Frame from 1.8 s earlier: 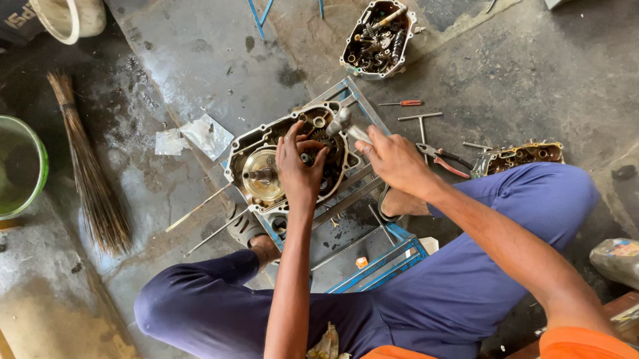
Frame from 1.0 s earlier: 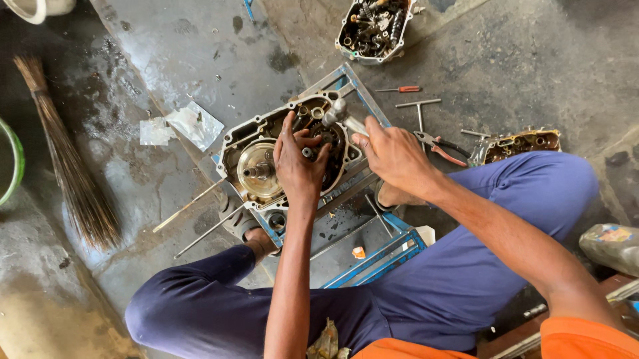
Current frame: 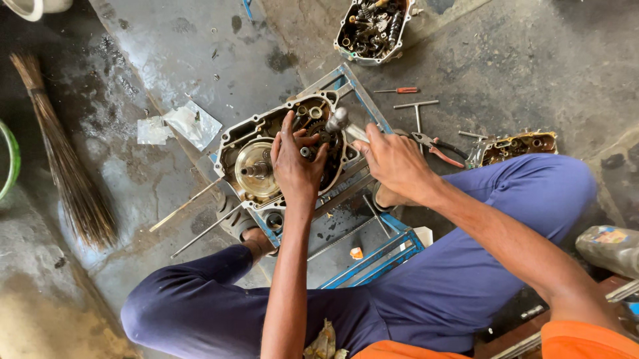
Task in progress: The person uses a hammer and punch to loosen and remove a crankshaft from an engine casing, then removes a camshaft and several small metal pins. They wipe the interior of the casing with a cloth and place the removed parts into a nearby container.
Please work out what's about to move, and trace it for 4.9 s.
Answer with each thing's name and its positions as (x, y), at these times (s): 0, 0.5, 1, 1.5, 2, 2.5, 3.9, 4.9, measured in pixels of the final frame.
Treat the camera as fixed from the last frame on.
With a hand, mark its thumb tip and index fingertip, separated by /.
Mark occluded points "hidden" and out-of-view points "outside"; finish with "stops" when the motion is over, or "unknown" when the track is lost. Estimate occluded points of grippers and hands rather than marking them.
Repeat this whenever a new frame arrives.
right hand: (359, 145)/(372, 141) (352, 143)/(362, 129) (360, 147)/(374, 141) (354, 143)/(366, 134) (360, 146)/(373, 140) (351, 143)/(363, 132) (357, 147)/(366, 129) (361, 156)/(372, 141)

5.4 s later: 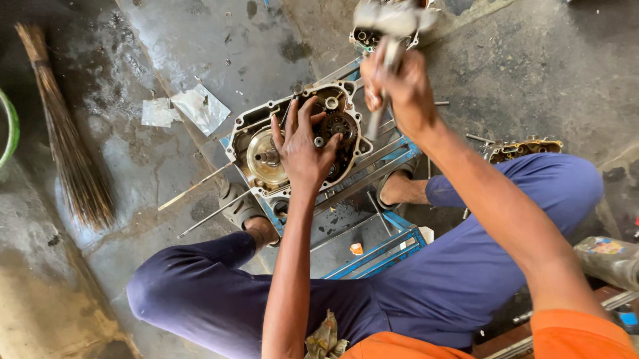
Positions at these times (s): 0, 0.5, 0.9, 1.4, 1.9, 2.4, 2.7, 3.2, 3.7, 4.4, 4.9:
steel ball-peen hammer: (391, 52) (354, 81) (341, 77) (365, 89) (361, 91) (365, 92) (354, 100) (364, 76) (356, 80) (379, 132) (376, 128)
left hand: (339, 137)/(311, 96) (341, 139)/(312, 97) (340, 138)/(310, 96) (343, 138)/(330, 124) (343, 133)/(334, 126) (344, 137)/(336, 127) (343, 138)/(337, 124) (335, 133)/(316, 109) (334, 126)/(320, 113) (336, 136)/(331, 127) (336, 137)/(333, 125)
right hand: (368, 67)/(376, 83) (329, 86)/(328, 95) (325, 88)/(321, 97) (341, 93)/(336, 98) (343, 93)/(336, 98) (343, 98)/(337, 106) (342, 102)/(332, 98) (336, 82)/(336, 93) (335, 93)/(337, 105) (371, 136)/(385, 129) (366, 134)/(383, 127)

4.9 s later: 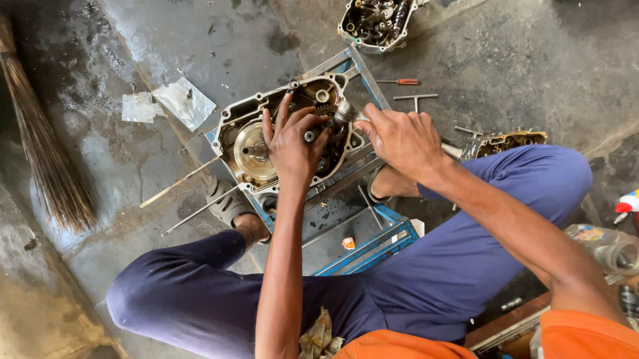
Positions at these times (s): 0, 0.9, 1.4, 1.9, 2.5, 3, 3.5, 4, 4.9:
steel ball-peen hammer: (367, 121) (367, 123) (367, 123) (368, 124) (364, 126) (366, 126) (428, 95) (428, 139) (428, 139)
left hand: (326, 131)/(324, 118) (323, 133)/(321, 119) (319, 130)/(318, 101) (318, 133)/(320, 118) (320, 137)/(322, 118) (324, 133)/(320, 120) (320, 136)/(296, 90) (310, 151)/(312, 141) (192, 108)/(185, 92)
right hand: (357, 127)/(374, 120) (355, 129)/(371, 121) (353, 128)/(370, 122) (352, 129)/(369, 123) (349, 132)/(367, 125) (351, 133)/(367, 123) (402, 67)/(411, 70) (415, 120)/(425, 100) (246, 127)/(242, 118)

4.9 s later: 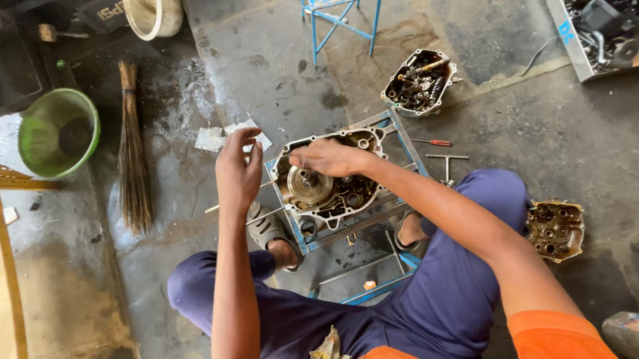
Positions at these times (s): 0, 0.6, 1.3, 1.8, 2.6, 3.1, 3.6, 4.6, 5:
left hand: (258, 143)/(256, 131) (285, 184)/(276, 182) (300, 202)/(289, 194) (298, 195)/(289, 187) (281, 185)/(273, 175) (362, 185)/(358, 156) (356, 191)/(350, 180) (353, 193)/(354, 180) (351, 199)/(353, 185)
right hand: (295, 164)/(291, 157) (284, 181)/(287, 185) (293, 182)/(302, 183) (305, 150)/(314, 177) (369, 199)/(350, 158) (368, 193)/(361, 172) (361, 196)/(354, 170) (368, 192)/(355, 170) (378, 194)/(365, 172)

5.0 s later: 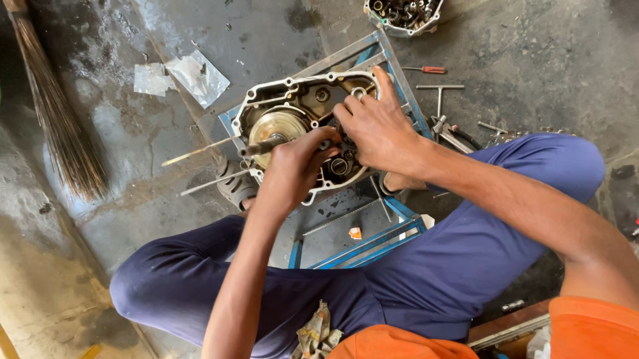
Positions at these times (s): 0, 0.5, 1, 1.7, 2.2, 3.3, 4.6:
engine casing with gears and long studs: (308, 135) (319, 147) (328, 148) (324, 157) (312, 165) (308, 167) (293, 176)
left hand: (334, 154)/(335, 136) (338, 168)/(347, 154) (342, 185)/(346, 162) (214, 139)/(226, 148) (198, 157)/(213, 161) (194, 161)/(202, 160) (164, 187)/(176, 184)
right hand: (364, 140)/(348, 115) (360, 170)/(355, 138) (358, 197)/(350, 144) (354, 123)/(375, 114) (336, 129)/(358, 128) (333, 127)/(356, 125) (318, 137)/(342, 134)

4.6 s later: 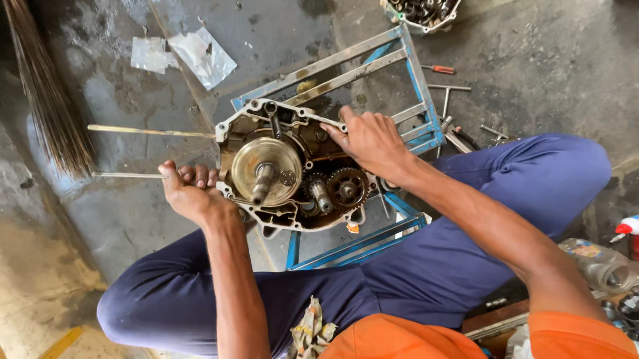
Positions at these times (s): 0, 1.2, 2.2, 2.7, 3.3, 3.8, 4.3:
engine casing with gears and long studs: (298, 167) (300, 161) (315, 152) (310, 146) (314, 150) (329, 163) (329, 163)
crankshaft with connecting rod: (268, 172) (268, 172) (268, 172) (285, 153) (224, 170) (308, 172) (191, 188)
left hand: (164, 170)/(177, 167) (174, 157)/(187, 161) (205, 142)/(216, 153) (231, 160)/(263, 169) outside/(86, 257) (16, 236)/(141, 244) outside/(69, 277)
right hand: (327, 130)/(351, 128) (330, 122)/(350, 119) (337, 112)/(359, 106) (329, 106)/(351, 101) (333, 111)/(345, 87) (260, 267)/(273, 228) (226, 257)/(246, 246)

